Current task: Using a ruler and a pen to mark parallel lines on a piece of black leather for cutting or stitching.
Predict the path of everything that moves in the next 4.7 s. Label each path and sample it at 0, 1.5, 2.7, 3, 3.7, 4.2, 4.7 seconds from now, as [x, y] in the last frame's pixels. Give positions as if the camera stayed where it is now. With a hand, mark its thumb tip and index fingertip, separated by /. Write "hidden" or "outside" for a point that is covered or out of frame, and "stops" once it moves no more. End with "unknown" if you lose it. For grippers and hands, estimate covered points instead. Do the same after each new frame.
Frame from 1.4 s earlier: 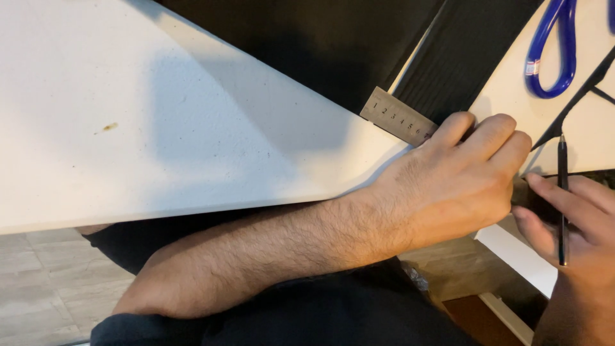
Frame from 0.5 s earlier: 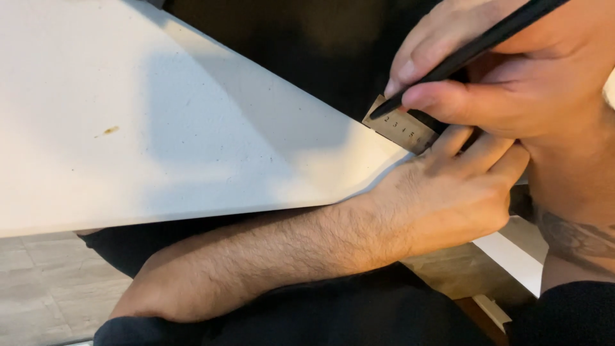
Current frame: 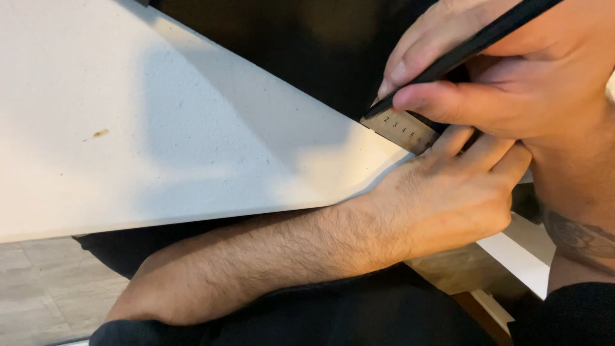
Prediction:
steel ruler: [410, 134] [428, 158] [381, 264] [406, 248] [406, 233] stops
black pen: [463, 54] [601, 177] outside [557, 167] [558, 182] [535, 166] [532, 168]
black leather piece with fringe cuts: [327, 43] [327, 43] [384, 15] [372, 4] [369, 9] [359, 13] [359, 13]
left hand: [488, 178]/[491, 183] [500, 207]/[489, 206] [345, 211]/[335, 213] [370, 194]/[359, 208] [375, 183]/[363, 200] stops
right hand: [390, 104]/[395, 80] [590, 170]/[588, 168] [516, 204]/[518, 167] [472, 146]/[489, 132] [476, 152]/[477, 133] [437, 136]/[454, 133] [439, 141]/[451, 135]

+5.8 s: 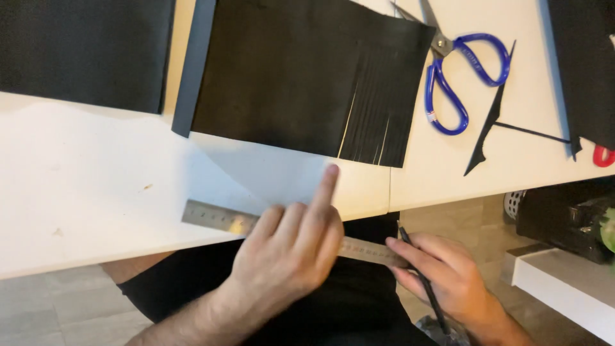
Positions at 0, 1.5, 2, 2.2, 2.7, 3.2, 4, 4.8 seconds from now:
steel ruler: [348, 248] [484, 243] [495, 124] [426, 160] [379, 206] [379, 213] [388, 227] [389, 221]
black pen: [426, 284] [523, 261] [503, 250] [480, 273] [463, 293] [457, 292] [457, 314] [461, 307]
black leather piece with fringe cuts: [303, 77] [303, 77] [296, 97] [283, 138] [300, 119] [289, 112] [314, 89] [314, 93]
left hand: [330, 220]/[321, 220] outside [304, 176]/[301, 140] [290, 190]/[271, 187] [333, 164]/[322, 143] [327, 151]/[319, 141] [358, 127]/[336, 128] [364, 132]/[343, 132]
right hand: [394, 267]/[393, 242] [503, 219]/[518, 203] [471, 222]/[494, 201] [446, 248]/[462, 227] [436, 269]/[445, 250] [431, 268]/[444, 251] [432, 285]/[449, 269] [437, 281]/[453, 267]

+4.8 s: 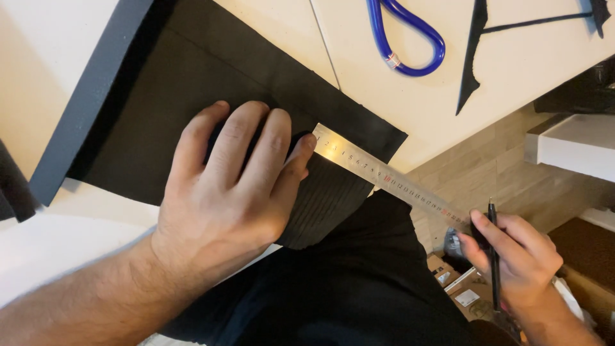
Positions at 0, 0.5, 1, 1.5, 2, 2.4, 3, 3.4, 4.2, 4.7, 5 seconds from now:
steel ruler: [394, 182] [396, 181] [396, 179] [376, 167] [370, 164] [362, 167] [356, 160] [355, 161] [358, 162] stops
black pen: [494, 257] [494, 253] [495, 254] [497, 256] [497, 255] [548, 247] [407, 72] [396, 83] [394, 100] [498, 99] [498, 243]
left hand: [314, 143]/[288, 149] [312, 141]/[284, 148] [309, 144]/[281, 151] [427, 247]/[433, 201] [439, 217]/[438, 217] [429, 218]/[432, 223] [446, 214]/[438, 221] [445, 213]/[440, 223] [450, 215]/[449, 223] [432, 218]/[431, 220] [435, 231]/[432, 234]
right hand: [462, 233]/[478, 215] [462, 230]/[477, 212] [463, 227]/[476, 211] [473, 227]/[482, 216] [468, 232]/[480, 213] [529, 230]/[505, 197] [308, 112]/[321, 108] [301, 108]/[313, 106] [300, 116]/[317, 113] [427, 111]/[435, 114] [460, 236]/[473, 192]

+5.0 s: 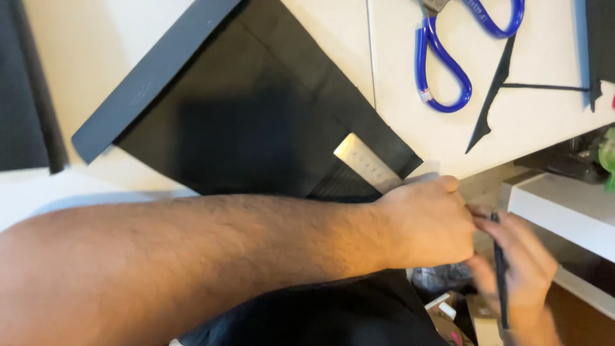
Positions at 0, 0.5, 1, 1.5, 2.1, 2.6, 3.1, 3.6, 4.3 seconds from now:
steel ruler: [380, 174] [569, 136] [420, 162] [429, 144] [405, 163] [399, 169] stops
black pen: [501, 271] [535, 259] [502, 258] [509, 241] [501, 238] [494, 240] [498, 238] stops
black leather piece with fringe cuts: [259, 115] [269, 132] [265, 90] [267, 89] [258, 93] [242, 114] stops
left hand: [440, 252]/[435, 254] [349, 317]/[355, 279] [318, 290]/[262, 177] [321, 255]/[269, 179] [331, 251]/[295, 176] [341, 248]/[294, 177] [335, 242]/[292, 178] [333, 241]/[290, 179] [334, 235]/[291, 178]
right hand: [466, 260]/[482, 221] [520, 219]/[525, 205] [469, 225]/[488, 200] [471, 209]/[490, 180] [465, 205]/[482, 179] [456, 208]/[475, 183] [461, 207]/[477, 182] stops

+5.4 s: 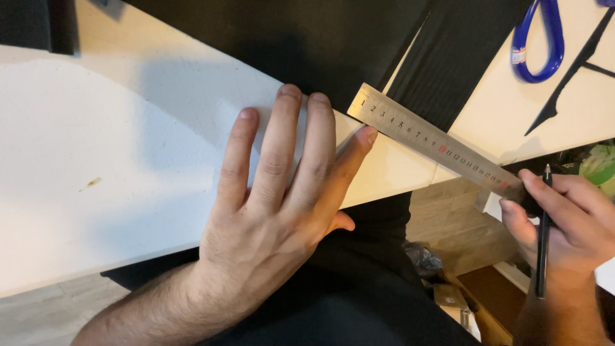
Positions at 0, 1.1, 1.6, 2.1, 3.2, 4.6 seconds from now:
left hand: [351, 177]/[372, 119] [353, 167]/[373, 121] [344, 181]/[373, 121] [342, 185]/[373, 121] [352, 161]/[375, 119] [349, 164]/[374, 119]

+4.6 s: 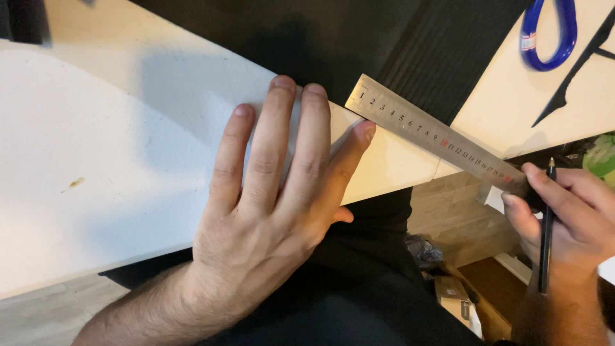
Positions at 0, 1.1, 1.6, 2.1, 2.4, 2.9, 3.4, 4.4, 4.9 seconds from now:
steel ruler: [445, 142] [422, 124] [405, 114] [402, 115] stops
black pen: [548, 227] [548, 229] [543, 227] [541, 226] [543, 186] [554, 8] [511, 11] [506, 5] [500, 7]
left hand: [344, 161]/[370, 112] [478, 211]/[477, 162] [508, 172]/[499, 176] [501, 165]/[490, 175] [506, 166]/[488, 177] [514, 173]/[497, 176] [509, 167]/[490, 175] stops
right hand: [509, 191]/[533, 165] [514, 189]/[529, 166] [505, 194]/[529, 169] [504, 192]/[526, 164] [612, 166]/[574, 141] [430, 70]/[423, 46] [363, 90]/[368, 67] [363, 92]/[364, 68] [360, 90]/[363, 66]

